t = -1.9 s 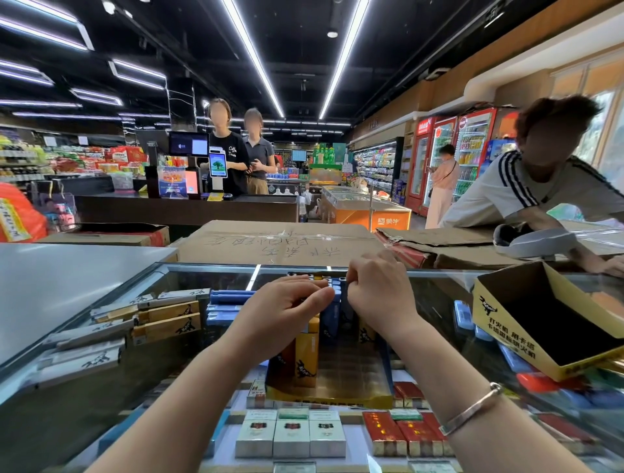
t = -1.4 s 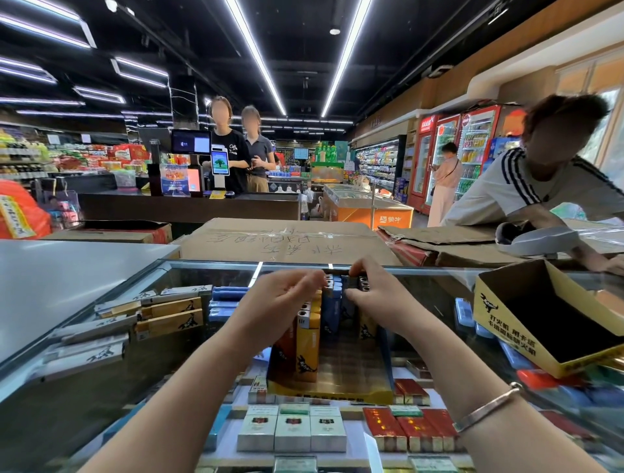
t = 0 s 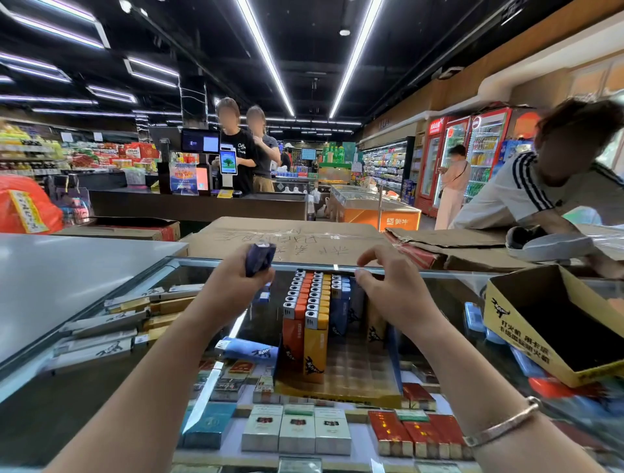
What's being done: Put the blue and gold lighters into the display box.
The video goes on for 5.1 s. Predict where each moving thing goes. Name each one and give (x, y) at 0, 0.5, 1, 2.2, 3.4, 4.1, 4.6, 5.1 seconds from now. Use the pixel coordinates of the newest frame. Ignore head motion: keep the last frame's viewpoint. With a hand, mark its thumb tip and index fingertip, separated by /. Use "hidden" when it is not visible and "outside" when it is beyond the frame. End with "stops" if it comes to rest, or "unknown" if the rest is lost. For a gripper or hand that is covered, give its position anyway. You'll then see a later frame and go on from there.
blue lighter: (265, 257) (311, 250) (360, 265) (339, 318) (341, 322) hidden hidden hidden
blue lighter: (253, 260) (276, 249) (292, 269) (299, 276) (317, 265) (342, 318) (338, 328) (339, 326)
left hand: (275, 268)/(276, 260) (309, 251)/(320, 248) (309, 274)/(323, 272) (319, 275)/(324, 283) (331, 283)/(328, 263) (338, 340)/(350, 288) (324, 318)/(327, 262) (254, 357)/(265, 345)
right hand: (355, 266)/(355, 260) (322, 277)/(325, 262) (373, 251)/(369, 237) (334, 296)/(325, 290) (346, 256)/(345, 251) (342, 294)/(326, 285) (329, 301)/(322, 295) (372, 249)/(368, 256)

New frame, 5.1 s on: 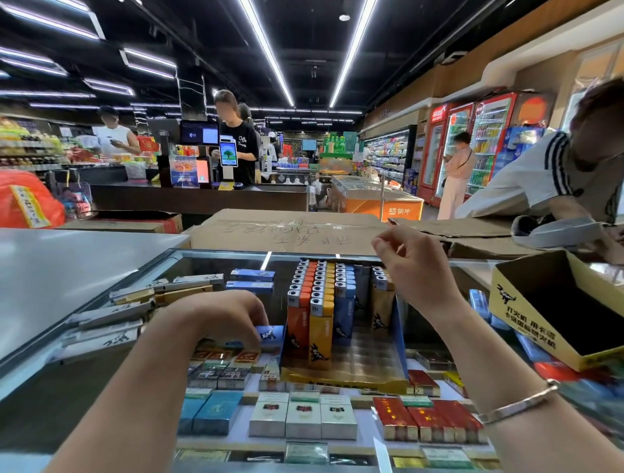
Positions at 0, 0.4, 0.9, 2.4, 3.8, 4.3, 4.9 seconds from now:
blue lighter: (253, 275) (253, 275) (273, 269) (310, 204) (347, 310) (344, 323) (344, 323)
blue lighter: (250, 287) (270, 287) (269, 277) (293, 220) (307, 249) (311, 242) (325, 246)
blue lighter: (258, 336) (270, 294) hidden (283, 221) (265, 251) (268, 251) (282, 246)
left hand: (259, 345)/(270, 333) (271, 298)/(267, 288) (269, 288)/(267, 257) (326, 226)/(303, 174) (295, 228)/(293, 227) (302, 241)/(297, 237) (321, 257)/(311, 243)
right hand: (376, 237)/(372, 243) (373, 243)/(371, 248) (370, 250)/(368, 258) (316, 265)/(323, 251) (346, 287)/(344, 278) (335, 300)/(338, 294) (354, 246)/(348, 232)

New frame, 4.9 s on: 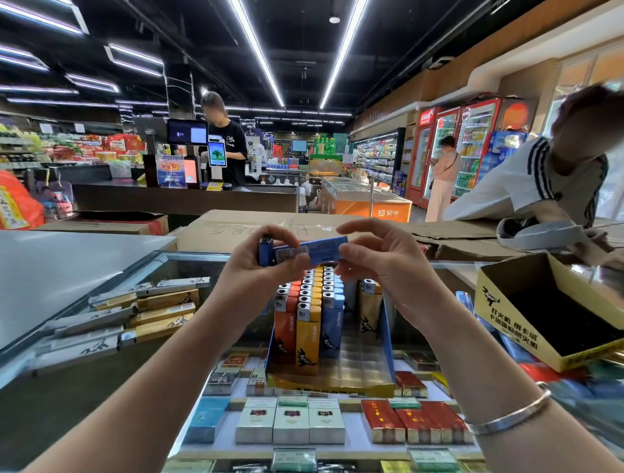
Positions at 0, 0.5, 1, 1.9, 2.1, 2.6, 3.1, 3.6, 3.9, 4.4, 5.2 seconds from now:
blue lighter: (312, 252) (357, 219) (353, 273) (332, 339) (333, 334) (331, 335) (331, 335) (331, 335) hidden hidden hidden
blue lighter: (266, 253) (273, 276) (271, 276) (284, 262) (290, 264) (319, 266) (369, 254) (345, 309) (334, 334) (331, 335) (331, 339)
gold lighter: (168, 300) (168, 300) (168, 300) (168, 300) (168, 300) (168, 300) (168, 300) (168, 300) (168, 300) (168, 300) (187, 297)
left hand: (308, 262)/(298, 247) (286, 232)/(307, 237) (262, 220)/(280, 261) (282, 232)/(284, 247) (291, 239)/(287, 249) (315, 266)/(306, 250) (346, 321)/(353, 281) (331, 334)/(349, 286) (334, 337)/(348, 285) (336, 336)/(346, 282) (181, 306)/(188, 294)
right hand: (342, 250)/(336, 236) (387, 216)/(381, 209) (354, 261)/(354, 246) (318, 323)/(338, 308) (313, 303)/(334, 289) (339, 260)/(333, 240) (385, 230)/(375, 214) (343, 291)/(336, 277) (332, 316)/(321, 301) (324, 317)/(327, 312) (342, 284)/(336, 276)

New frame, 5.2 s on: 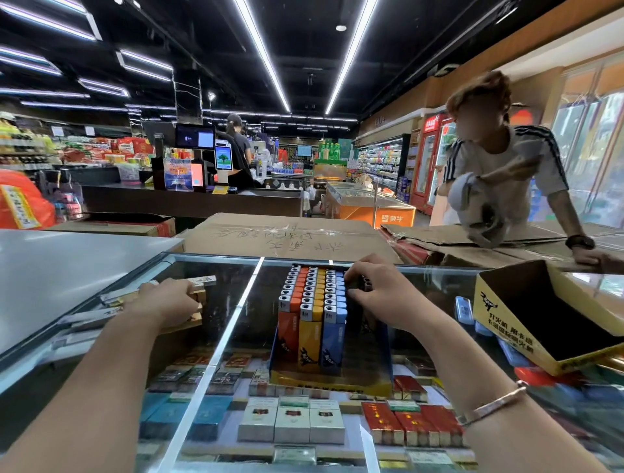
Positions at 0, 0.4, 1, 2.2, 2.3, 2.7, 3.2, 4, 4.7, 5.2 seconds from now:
gold lighter: (195, 296) (223, 300) (249, 301) (306, 232) (319, 243) (332, 241) (334, 261) (379, 291) (373, 312) (374, 312)
gold lighter: hidden hidden (242, 310) (283, 252) (292, 255) (288, 261) (280, 257) (265, 274) (262, 263) (268, 263)
gold lighter: (185, 323) hidden hidden hidden hidden hidden hidden (256, 280) (247, 284) (252, 285)
left hand: (189, 305)/(195, 294) (248, 315)/(227, 290) (239, 319)/(251, 308) (318, 263)/(308, 233) (323, 269)/(314, 237) (316, 272)/(313, 239) (316, 263)/(308, 238) (262, 223)/(255, 240) (249, 223)/(246, 230) (262, 227)/(257, 233)
right hand: (344, 287)/(339, 279) (344, 287)/(338, 275) (343, 287)/(336, 274) (312, 270)/(309, 258) (310, 267)/(307, 252) (337, 243)/(334, 242) (329, 283)/(322, 246) (361, 276)/(377, 255) (360, 295)/(368, 282) (357, 257)/(362, 262)

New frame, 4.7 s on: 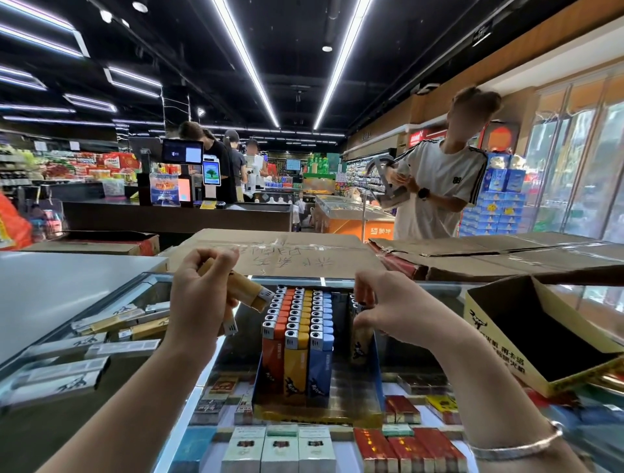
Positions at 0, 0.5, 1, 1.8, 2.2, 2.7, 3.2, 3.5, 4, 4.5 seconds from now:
gold lighter: (244, 289) (250, 289) (296, 285) (361, 330) (361, 346) (363, 349) (363, 349) hidden hidden hidden
gold lighter: (227, 312) (233, 314) (249, 281) (251, 279) (266, 280) (286, 282) (337, 286) (365, 338) (362, 352) (362, 360)
left hand: (231, 245)/(228, 252) (244, 250)/(239, 256) (286, 261)/(264, 266) (249, 261)/(245, 238) (264, 269)/(261, 246) (287, 283)/(282, 266) (323, 316)/(315, 276) (335, 366)/(348, 318) (332, 361)/(344, 315) (332, 361)/(344, 315)
right hand: (348, 318)/(355, 304) (342, 282)/(348, 285) (316, 298)/(309, 275) (355, 313)/(346, 303) (355, 327)/(355, 317) (331, 289)/(333, 285) (351, 267)/(346, 259) (361, 313)/(357, 305) (349, 324)/(343, 319) (344, 345)/(331, 285)

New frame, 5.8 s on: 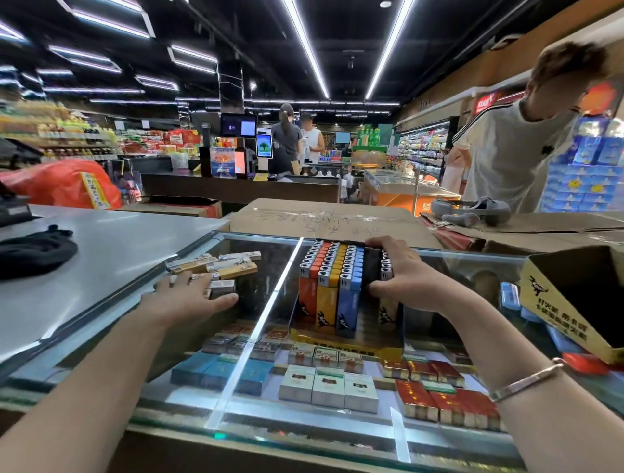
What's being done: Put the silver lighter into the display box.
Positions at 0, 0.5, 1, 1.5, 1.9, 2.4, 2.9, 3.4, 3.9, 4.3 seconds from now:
silver lighter: (215, 286) (256, 292) (274, 286) (292, 205) (371, 194) (400, 206) (375, 242) (372, 268) stops
silver lighter: hidden (256, 307) (276, 299) (285, 201) (353, 171) (322, 191) (319, 207) (330, 208) (343, 195) (370, 197)
silver lighter: hidden hidden hidden (273, 217) (343, 193) (305, 196) (297, 201) (296, 203) (303, 199) (327, 203)
left hand: (235, 295)/(209, 272) (268, 323)/(267, 284) (293, 305)/(272, 282) (294, 226)/(295, 224) (367, 202)/(367, 202) (333, 189)/(334, 199) (330, 201)/(311, 195) (325, 196)/(318, 197) (334, 201)/(326, 195) (354, 209)/(360, 200)
right hand: (363, 285)/(361, 239) (363, 286)/(360, 238) (362, 285)/(359, 239) (357, 283)/(360, 236) (363, 243)/(368, 224) (422, 205)/(420, 184) (385, 225)/(374, 206) (377, 249)/(367, 247) (383, 231)/(386, 219) (396, 215)/(394, 207)

